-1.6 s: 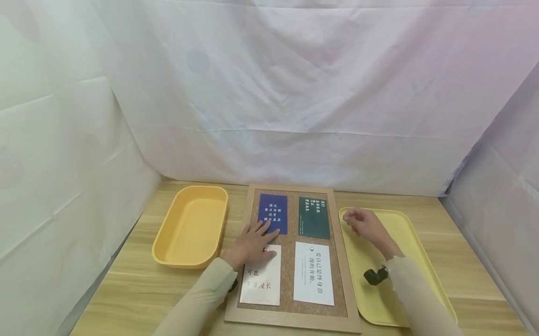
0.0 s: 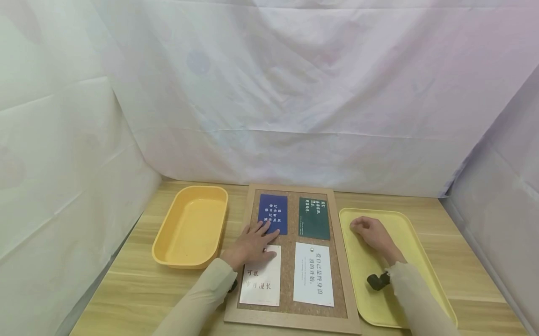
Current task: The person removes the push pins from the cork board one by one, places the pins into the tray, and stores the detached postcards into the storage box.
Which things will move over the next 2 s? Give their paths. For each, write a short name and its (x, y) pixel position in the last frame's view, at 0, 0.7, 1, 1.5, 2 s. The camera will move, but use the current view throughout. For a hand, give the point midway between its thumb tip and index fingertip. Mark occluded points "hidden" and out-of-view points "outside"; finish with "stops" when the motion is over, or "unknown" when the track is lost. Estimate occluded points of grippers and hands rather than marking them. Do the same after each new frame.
right hand: (355, 227) (355, 227) (355, 227) (351, 221) (337, 215)

